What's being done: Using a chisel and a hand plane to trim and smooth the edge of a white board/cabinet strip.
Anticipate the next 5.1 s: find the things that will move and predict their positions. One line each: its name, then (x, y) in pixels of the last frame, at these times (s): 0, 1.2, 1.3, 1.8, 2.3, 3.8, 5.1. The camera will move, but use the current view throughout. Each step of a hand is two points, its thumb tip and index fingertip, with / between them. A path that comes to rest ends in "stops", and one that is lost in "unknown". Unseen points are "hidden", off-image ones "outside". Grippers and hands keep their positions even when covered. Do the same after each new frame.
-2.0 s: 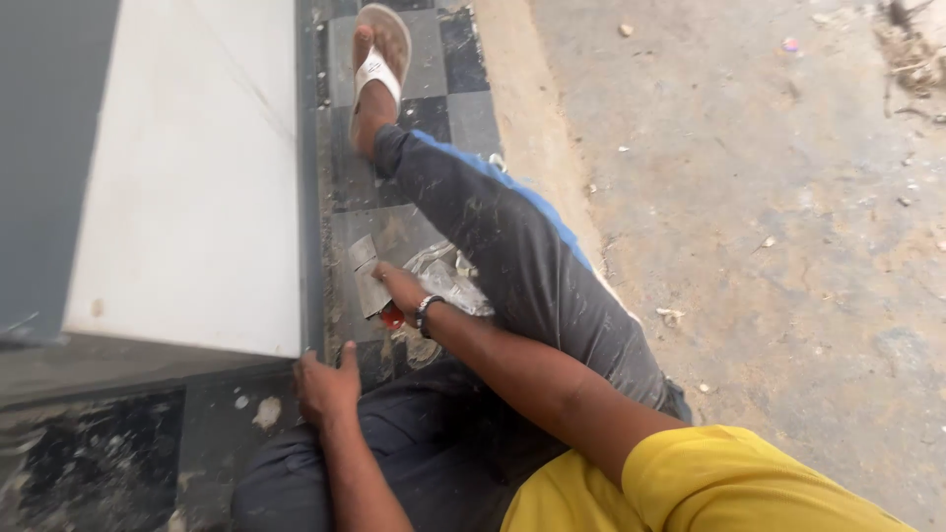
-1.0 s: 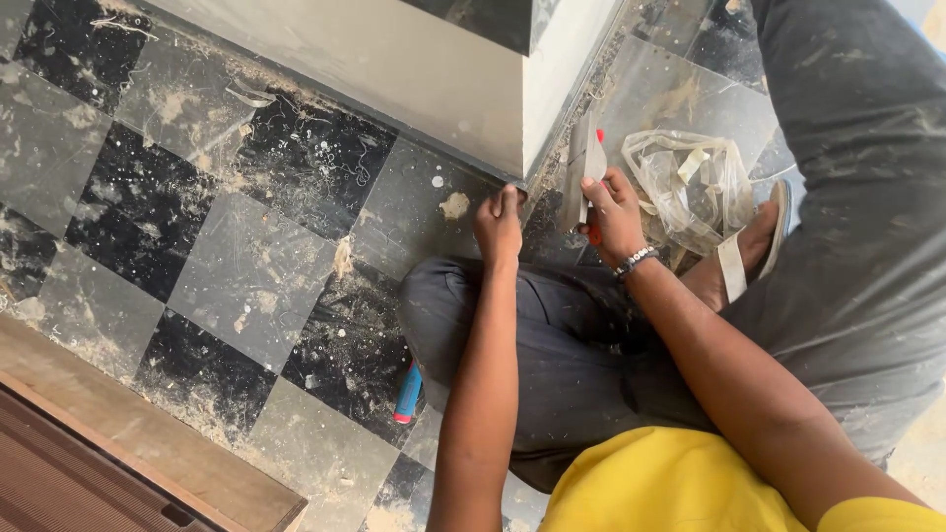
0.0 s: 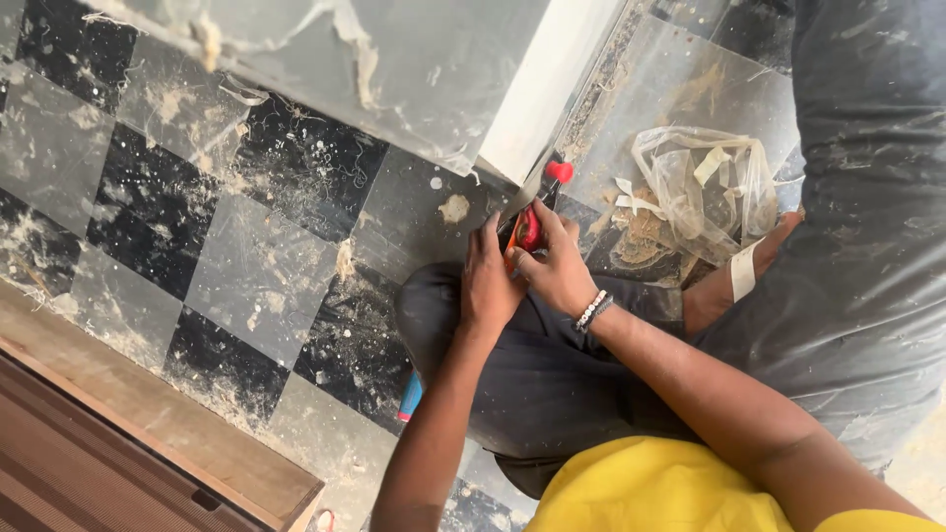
small black hand plane with red knobs: (535, 210) (509, 216) (509, 213) (498, 215) (508, 210) (497, 234) (536, 191)
left hand: (530, 267)/(496, 209) (515, 247)/(471, 231) (514, 242)/(475, 228) (505, 251)/(468, 235) (515, 245)/(483, 220) (461, 275)/(503, 278) (521, 235)/(557, 244)
right hand: (515, 254)/(543, 200) (529, 182)/(542, 166) (525, 179)/(538, 162) (509, 178)/(518, 154) (515, 179)/(529, 158) (503, 194)/(517, 174) (546, 149)/(553, 131)

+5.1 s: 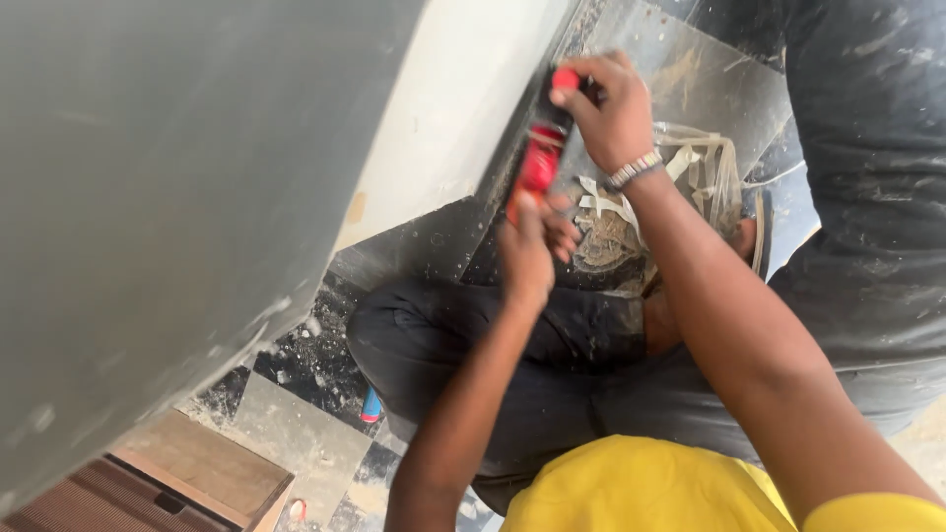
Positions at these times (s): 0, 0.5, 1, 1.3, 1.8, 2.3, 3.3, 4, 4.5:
small black hand plane with red knobs: (544, 145) (514, 376) (414, 471) (413, 491) (369, 394) (418, 357) (618, 208) (624, 213) (659, 206)
wide chisel with blue and red handle: (371, 405) (371, 405) (416, 381) (406, 341) (389, 510) (770, 346) (684, 357) (693, 367) (747, 356)
left hand: (524, 197)/(563, 205) (482, 414)/(500, 350) (398, 490)/(421, 453) (393, 517)/(404, 481) (382, 369)/(389, 342) unknown
right hand: (559, 93)/(569, 69) (498, 365)/(485, 333) (433, 423)/(415, 396) (393, 400)/(389, 364) outside/(457, 499) (724, 380)/(705, 329) (677, 358)/(666, 355) (694, 357)/(680, 358) (767, 335)/(738, 334)

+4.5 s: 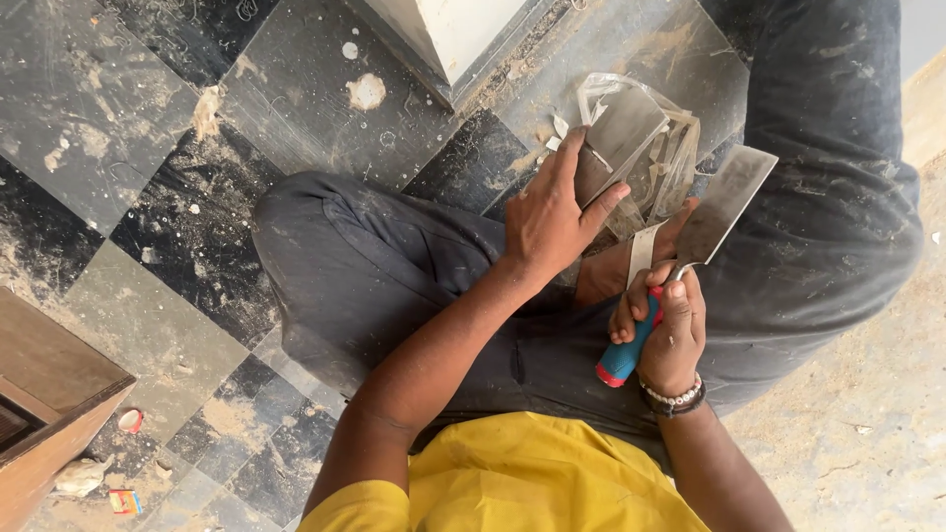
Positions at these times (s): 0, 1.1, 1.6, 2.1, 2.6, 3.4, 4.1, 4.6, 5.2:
small black hand plane with red knobs: (609, 148) (572, 166) (609, 146) (583, 194) (499, 134) (484, 150) (488, 129) (477, 125) (483, 108)
wide chisel with blue and red handle: (673, 278) (617, 306) (681, 115) (659, 140) stops
left hand: (626, 192)/(577, 126) (538, 137)/(595, 170) (622, 190)/(572, 150) (557, 155)/(589, 202) (469, 180)/(451, 162) (487, 200)/(445, 157) (463, 192)/(431, 193) (479, 141)/(513, 155) (480, 114)/(518, 127)
right hand: (680, 282)/(652, 284) (613, 319)/(597, 319) (657, 141)/(688, 108) (602, 148)/(616, 103) (532, 97)/(549, 74) (501, 124)/(523, 97) (506, 88)/(530, 63) (497, 87)/(519, 66) (505, 70)/(521, 47)

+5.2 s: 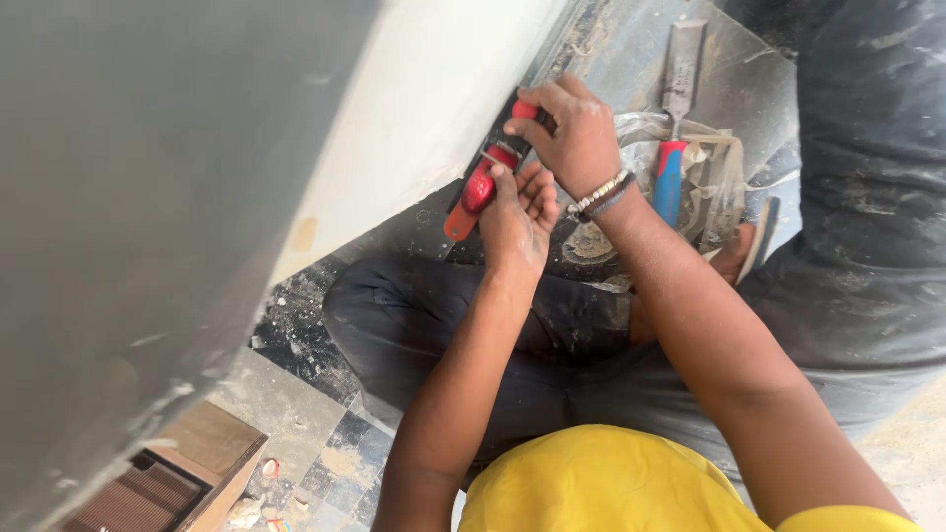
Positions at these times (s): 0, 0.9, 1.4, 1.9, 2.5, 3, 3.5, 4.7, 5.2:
small black hand plane with red knobs: (495, 163) (552, 141) (527, 160) (506, 176) (613, 79) outside (678, 5) (667, 30) (655, 61)
left hand: (495, 165)/(536, 169) (578, 201)/(569, 177) (518, 175)/(512, 167) (511, 171)/(517, 167) (647, 101)/(652, 72) outside (700, 39)/(713, 14) (706, 45)/(720, 16) (680, 98)/(692, 73)
right hand: (508, 127)/(522, 101) (557, 121)/(559, 110) unknown

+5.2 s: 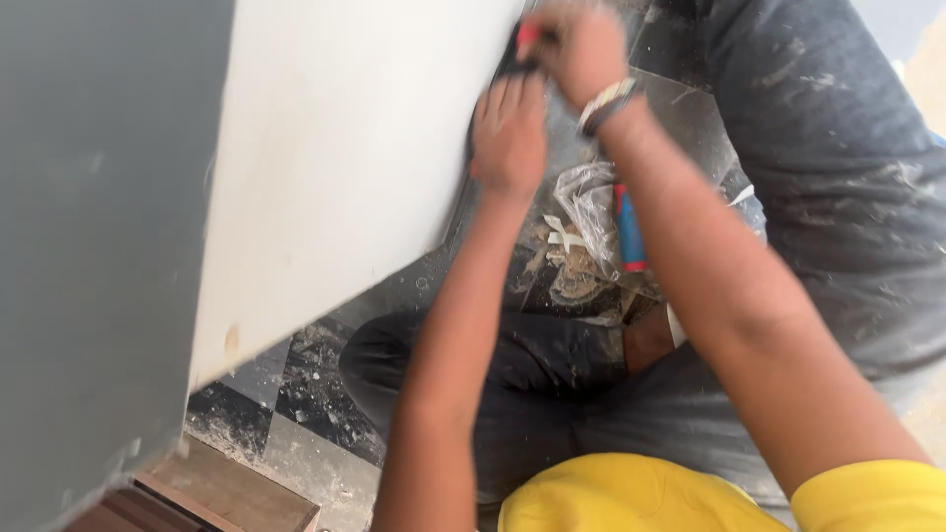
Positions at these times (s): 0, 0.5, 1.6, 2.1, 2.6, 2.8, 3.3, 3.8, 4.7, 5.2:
small black hand plane with red knobs: (510, 77) (465, 224) (529, 175) (564, 161) (537, 179) (544, 179) (525, 191) (547, 192) (599, 180) (571, 173)
wide chisel with blue and red handle: (624, 199) (624, 199) (624, 199) (637, 183) (680, 178) (654, 269) (620, 328) (633, 363) (671, 329) (603, 323)
left hand: (534, 103)/(536, 79) (480, 236)/(480, 221) (561, 213)/(491, 172) (581, 195)/(540, 171) (530, 168)/(537, 175) (519, 168)/(547, 163) (523, 162)/(544, 154) (541, 169)/(560, 158) (618, 214)/(572, 164) (539, 164)/(593, 158)
right hand: (523, 52)/(527, 37) (472, 199)/(469, 178) (524, 105)/(518, 103) (639, 179)/(672, 150) (640, 140)/(634, 147) (621, 222)/(617, 232) (585, 301)/(576, 279) (583, 324)/(585, 307) (674, 304)/(657, 279) (611, 308)/(597, 303)

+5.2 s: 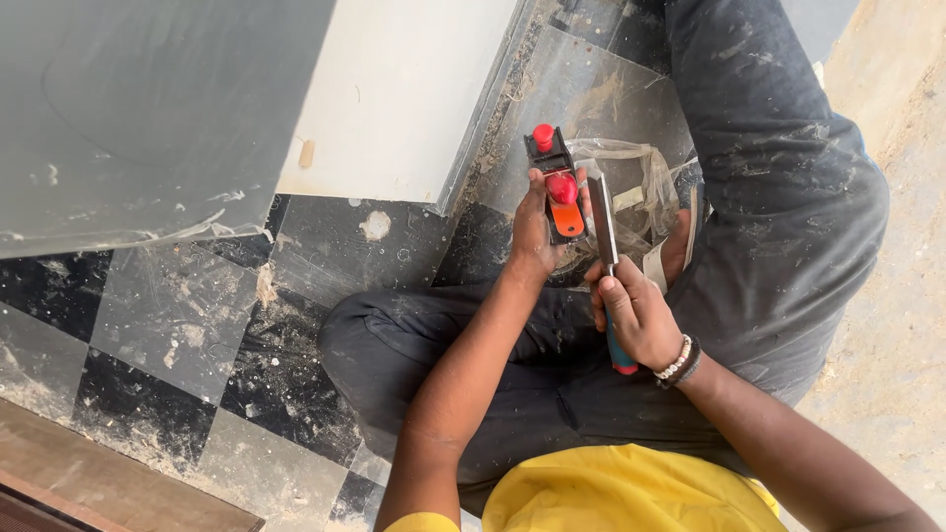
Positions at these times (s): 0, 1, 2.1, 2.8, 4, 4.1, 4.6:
small black hand plane with red knobs: (556, 182) (554, 195) (561, 184) (557, 184) (556, 147) (556, 148) (542, 165)
wide chisel with blue and red handle: (610, 269) (594, 272) (582, 273) (617, 193) (596, 138) stops
left hand: (531, 172)/(572, 171) (526, 183)/(565, 180) (532, 174)/(572, 172) (534, 171)/(567, 179) (571, 179)/(520, 133) (571, 179)/(520, 136) (543, 162)/(543, 171)
right hand: (604, 279)/(588, 281) (584, 281)/(576, 281) (584, 281)/(577, 281) (607, 201)/(617, 188) (576, 165)/(560, 171) stops

